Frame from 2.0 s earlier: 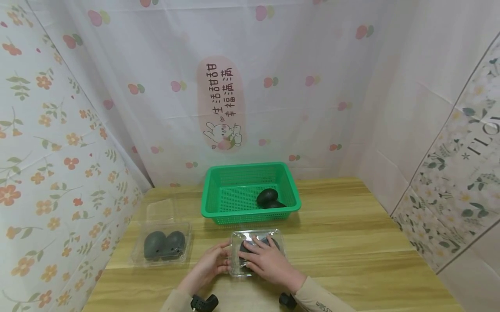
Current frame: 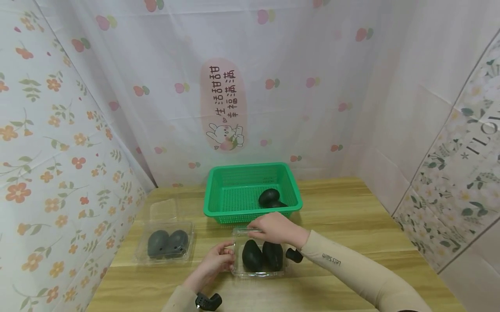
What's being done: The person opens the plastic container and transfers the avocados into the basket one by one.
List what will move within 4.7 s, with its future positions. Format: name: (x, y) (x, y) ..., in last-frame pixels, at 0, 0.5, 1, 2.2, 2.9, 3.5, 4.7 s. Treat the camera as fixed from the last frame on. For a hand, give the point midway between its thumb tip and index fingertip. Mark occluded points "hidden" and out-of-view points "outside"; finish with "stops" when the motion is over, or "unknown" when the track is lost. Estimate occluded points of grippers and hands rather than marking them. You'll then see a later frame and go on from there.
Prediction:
dark green avocado: (252, 256) (252, 256) (248, 255) (241, 254) (240, 249) stops
dark green avocado: (273, 255) (273, 255) (269, 260) (252, 274) (244, 269) stops
left hand: (237, 251) (236, 250) (234, 246) (235, 237) (236, 230) (237, 229) (224, 239)
right hand: (251, 235) (257, 222) (264, 218) (288, 230) (296, 241) (298, 251) (301, 255)

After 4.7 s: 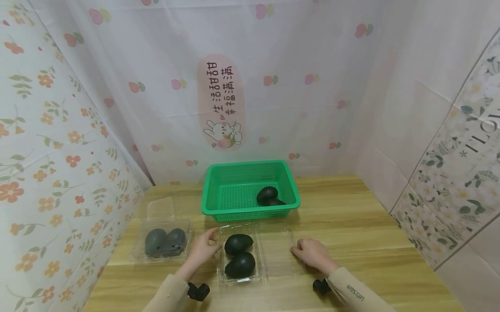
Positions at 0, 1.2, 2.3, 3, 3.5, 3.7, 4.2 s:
right hand: (299, 253) (301, 245) (254, 235) (238, 238) (235, 242) stops

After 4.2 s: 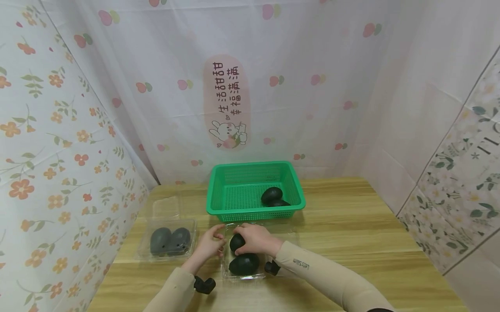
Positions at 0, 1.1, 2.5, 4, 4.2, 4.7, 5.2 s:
dark green avocado: (241, 244) (240, 244) (241, 240) (248, 232) (249, 232) (250, 227) (251, 217)
right hand: (236, 244) (238, 246) (238, 242) (245, 235) (246, 234) (248, 229) (249, 219)

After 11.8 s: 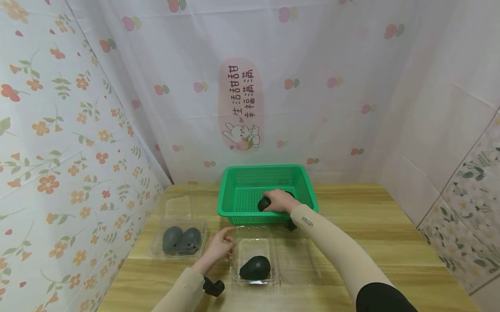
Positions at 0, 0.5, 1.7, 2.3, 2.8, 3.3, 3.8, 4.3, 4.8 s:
right hand: (264, 206) (263, 207) (264, 208) (263, 210) (263, 209) (264, 207) (265, 201) (257, 214) (249, 251)

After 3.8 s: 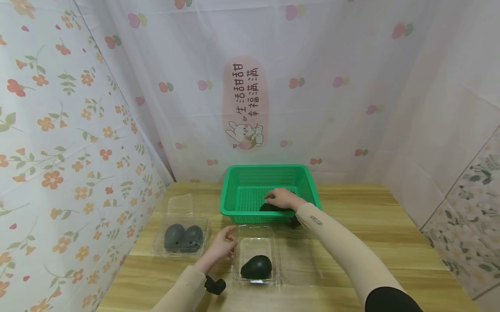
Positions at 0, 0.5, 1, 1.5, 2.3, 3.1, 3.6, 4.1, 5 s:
dark green avocado: (257, 268) (257, 268) (257, 268) (256, 268) (256, 268) (255, 267) (255, 267) (255, 267) (256, 256)
right hand: (267, 201) (260, 213) (251, 250) (255, 272) (255, 272) (253, 271) (253, 271) (254, 270) (256, 259)

